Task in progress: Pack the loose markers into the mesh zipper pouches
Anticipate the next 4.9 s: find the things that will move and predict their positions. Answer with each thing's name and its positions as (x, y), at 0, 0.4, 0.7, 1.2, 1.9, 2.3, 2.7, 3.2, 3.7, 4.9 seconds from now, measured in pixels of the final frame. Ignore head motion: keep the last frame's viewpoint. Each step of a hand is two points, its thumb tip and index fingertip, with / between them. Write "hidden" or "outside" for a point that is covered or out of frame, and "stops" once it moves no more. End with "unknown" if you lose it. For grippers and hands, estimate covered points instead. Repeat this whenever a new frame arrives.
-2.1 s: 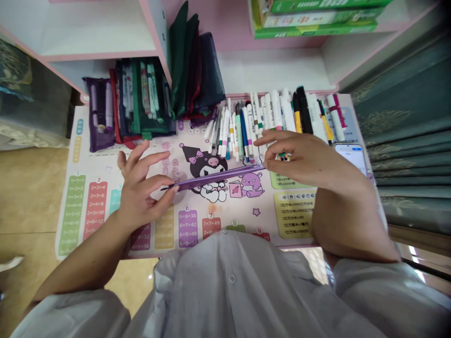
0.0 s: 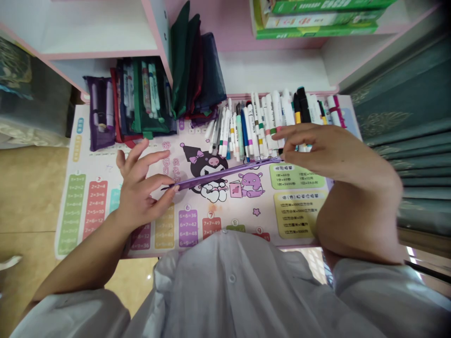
purple mesh zipper pouch: (219, 175) (220, 175) (219, 177) (206, 167) (192, 189) (187, 193) (188, 189) stops
white marker: hidden hidden hidden hidden hidden hidden hidden hidden (203, 144) (180, 189)
left hand: (178, 187)/(172, 188) (177, 188)/(171, 190) (176, 195)/(167, 198) (173, 215)/(167, 226) (185, 233)/(178, 222) (172, 179)/(168, 190) stops
right hand: (282, 155)/(288, 164) (282, 155)/(289, 163) (277, 156)/(283, 166) (206, 175)/(222, 180) (199, 180)/(203, 195) (196, 188)/(201, 199) (221, 143)/(225, 149) (220, 144)/(227, 141) (209, 165)/(215, 171) (208, 142)/(218, 142)

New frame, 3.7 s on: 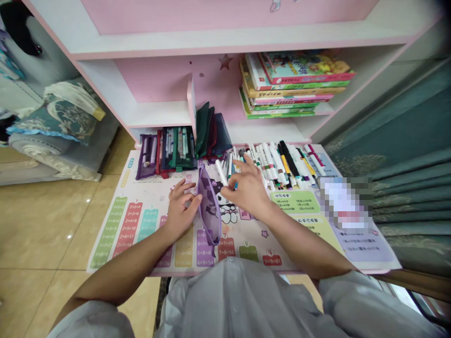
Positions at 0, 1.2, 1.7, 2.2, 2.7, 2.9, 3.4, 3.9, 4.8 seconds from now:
white marker: (221, 174) (204, 205) (204, 205) (204, 205) (204, 205) hidden hidden hidden hidden
right hand: (225, 188)/(229, 193) (222, 174)/(229, 175) (231, 178)/(234, 176) (225, 220)/(229, 225) (210, 214)/(211, 208) (208, 211)/(212, 211) (230, 178)/(237, 174) (228, 176)/(235, 172) (214, 214)/(216, 216)

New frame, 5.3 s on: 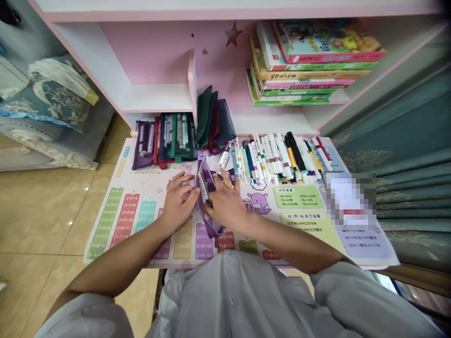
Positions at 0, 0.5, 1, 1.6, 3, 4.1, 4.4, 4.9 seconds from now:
light blue pen: (235, 163) (235, 163) (234, 160) (225, 173) (206, 192) stops
slim grey pen: hidden hidden hidden hidden (229, 161) (218, 180) (209, 190) (205, 187)
right hand: (205, 205)/(208, 201) (229, 169)/(234, 173) (235, 172)/(238, 171) (231, 190)/(237, 200) (226, 167)/(230, 166) (226, 194)/(233, 198) (217, 205)/(223, 209) (208, 200)/(211, 200)

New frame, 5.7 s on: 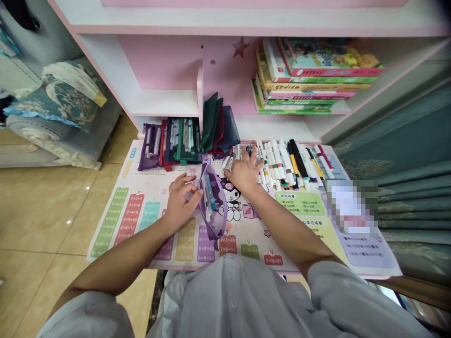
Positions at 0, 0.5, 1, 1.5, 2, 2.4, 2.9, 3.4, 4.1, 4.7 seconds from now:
white marker with black print: hidden (236, 159) (218, 182) (210, 190) (213, 192) (213, 192) (213, 192) (213, 192) hidden hidden
thick white marker: hidden hidden hidden hidden hidden hidden hidden (231, 164) (219, 191) (210, 191)
right hand: (226, 170)/(232, 166) (234, 168)/(240, 164) (227, 198)/(232, 200) (212, 201)/(214, 200) (214, 178)/(219, 184) (221, 158)/(226, 158) (220, 163)/(231, 157) (228, 168)/(233, 163) (225, 205)/(231, 213) (209, 202)/(213, 201)

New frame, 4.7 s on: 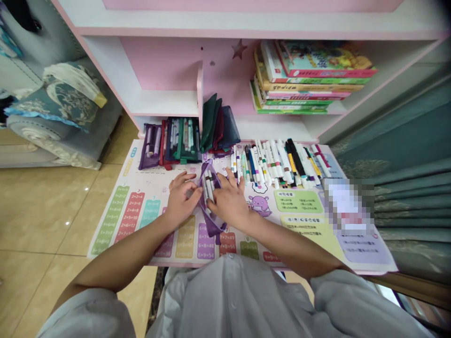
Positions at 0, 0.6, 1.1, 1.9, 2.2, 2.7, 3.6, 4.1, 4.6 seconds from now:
purple mesh zipper pouch: (211, 200) (214, 200) (213, 200) (213, 201) (212, 200) (212, 200) (200, 207) (207, 193) (217, 189)
white marker with dark band: hidden (233, 163) (232, 164) (219, 192) (213, 189) (213, 189) hidden hidden hidden
left hand: (199, 188)/(196, 195) (200, 188)/(197, 195) (200, 188)/(197, 195) (200, 188)/(196, 195) (200, 188)/(197, 194) (196, 187)/(198, 188) (197, 195)/(196, 196) (185, 184)/(181, 188) (200, 174)/(198, 177)
right hand: (209, 200)/(212, 199) (230, 170)/(236, 167) (232, 175)/(235, 173) (226, 211)/(230, 216) (216, 204)/(218, 206) (218, 196)/(221, 198) (231, 184)/(230, 186) (244, 192)/(250, 196) (248, 192)/(250, 197)

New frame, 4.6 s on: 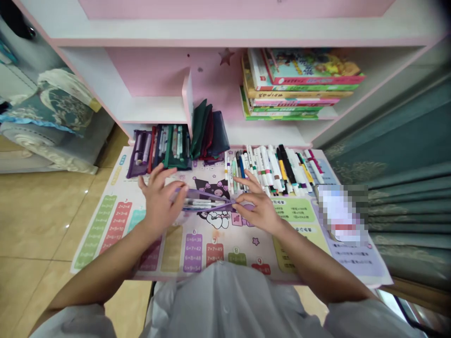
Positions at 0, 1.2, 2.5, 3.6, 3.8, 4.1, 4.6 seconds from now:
purple mesh zipper pouch: (203, 201) (192, 194) (191, 194) (200, 197) stops
left hand: (185, 185)/(184, 188) (234, 197)/(229, 201) (227, 198)/(224, 204) (220, 196)/(217, 203) (219, 197)/(215, 203) stops

